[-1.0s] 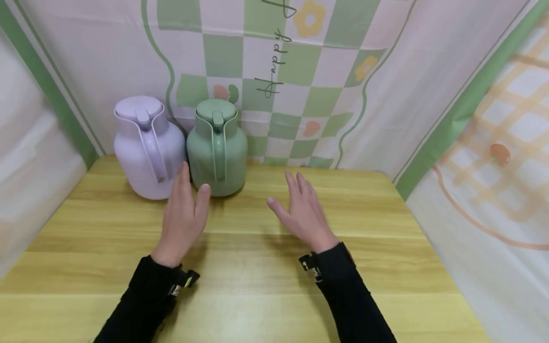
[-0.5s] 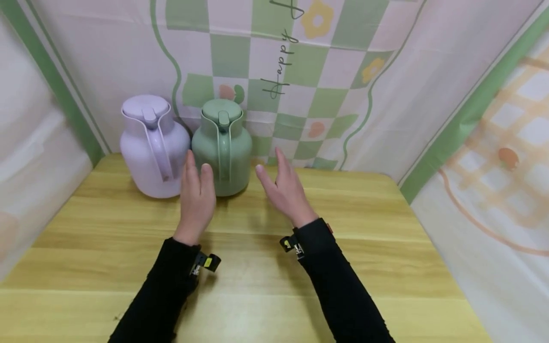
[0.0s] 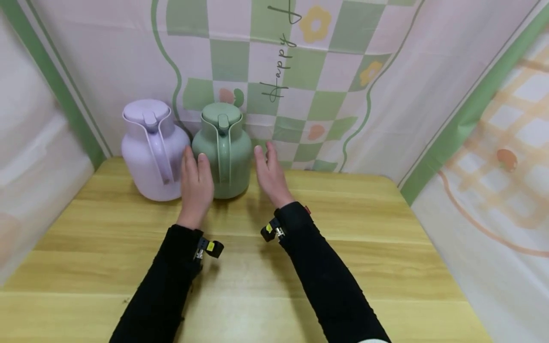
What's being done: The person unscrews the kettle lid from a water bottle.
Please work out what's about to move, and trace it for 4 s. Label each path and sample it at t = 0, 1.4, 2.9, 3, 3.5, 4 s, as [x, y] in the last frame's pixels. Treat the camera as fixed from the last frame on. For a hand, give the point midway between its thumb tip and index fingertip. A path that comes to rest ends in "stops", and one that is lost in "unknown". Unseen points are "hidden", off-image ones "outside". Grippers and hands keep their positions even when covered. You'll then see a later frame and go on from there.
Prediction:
green kettle: [222, 159] [222, 160] [229, 171] [228, 172] [231, 175] [237, 181]
green kettle lid: [221, 114] [221, 114] [228, 126] [229, 126] [232, 129] [238, 135]
left hand: [205, 150] [211, 149] [220, 164] [222, 165] [226, 168] [232, 174]
right hand: [275, 143] [261, 141] [260, 164] [260, 164] [260, 167] [265, 173]

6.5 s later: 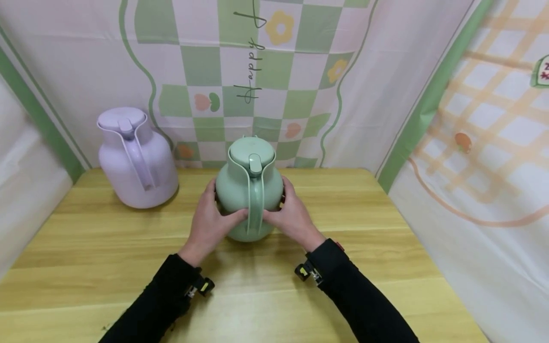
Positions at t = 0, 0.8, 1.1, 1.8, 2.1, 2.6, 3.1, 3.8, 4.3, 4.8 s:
green kettle lid: [252, 152] [260, 152] stops
left hand: [248, 191] [256, 192] [258, 192] [259, 192] [259, 192] [257, 193] [257, 193] [256, 194] [251, 195] [246, 162]
right hand: [278, 191] [286, 192] [287, 192] [288, 192] [289, 192] [306, 180] [279, 198] [262, 210] stops

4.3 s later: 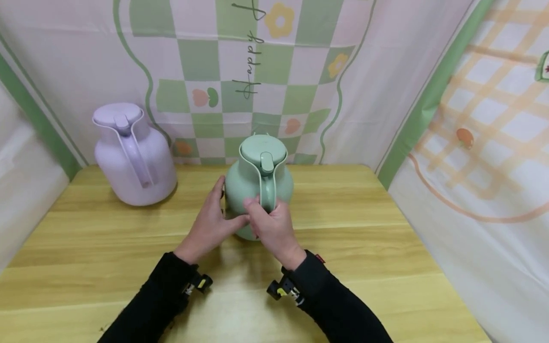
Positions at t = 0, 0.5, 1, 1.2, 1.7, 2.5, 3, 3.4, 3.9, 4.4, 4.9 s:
left hand: [251, 193] [245, 159] [293, 152] [296, 159] [296, 160] [300, 158] [302, 156] [301, 156] [301, 157] [302, 153] [306, 151]

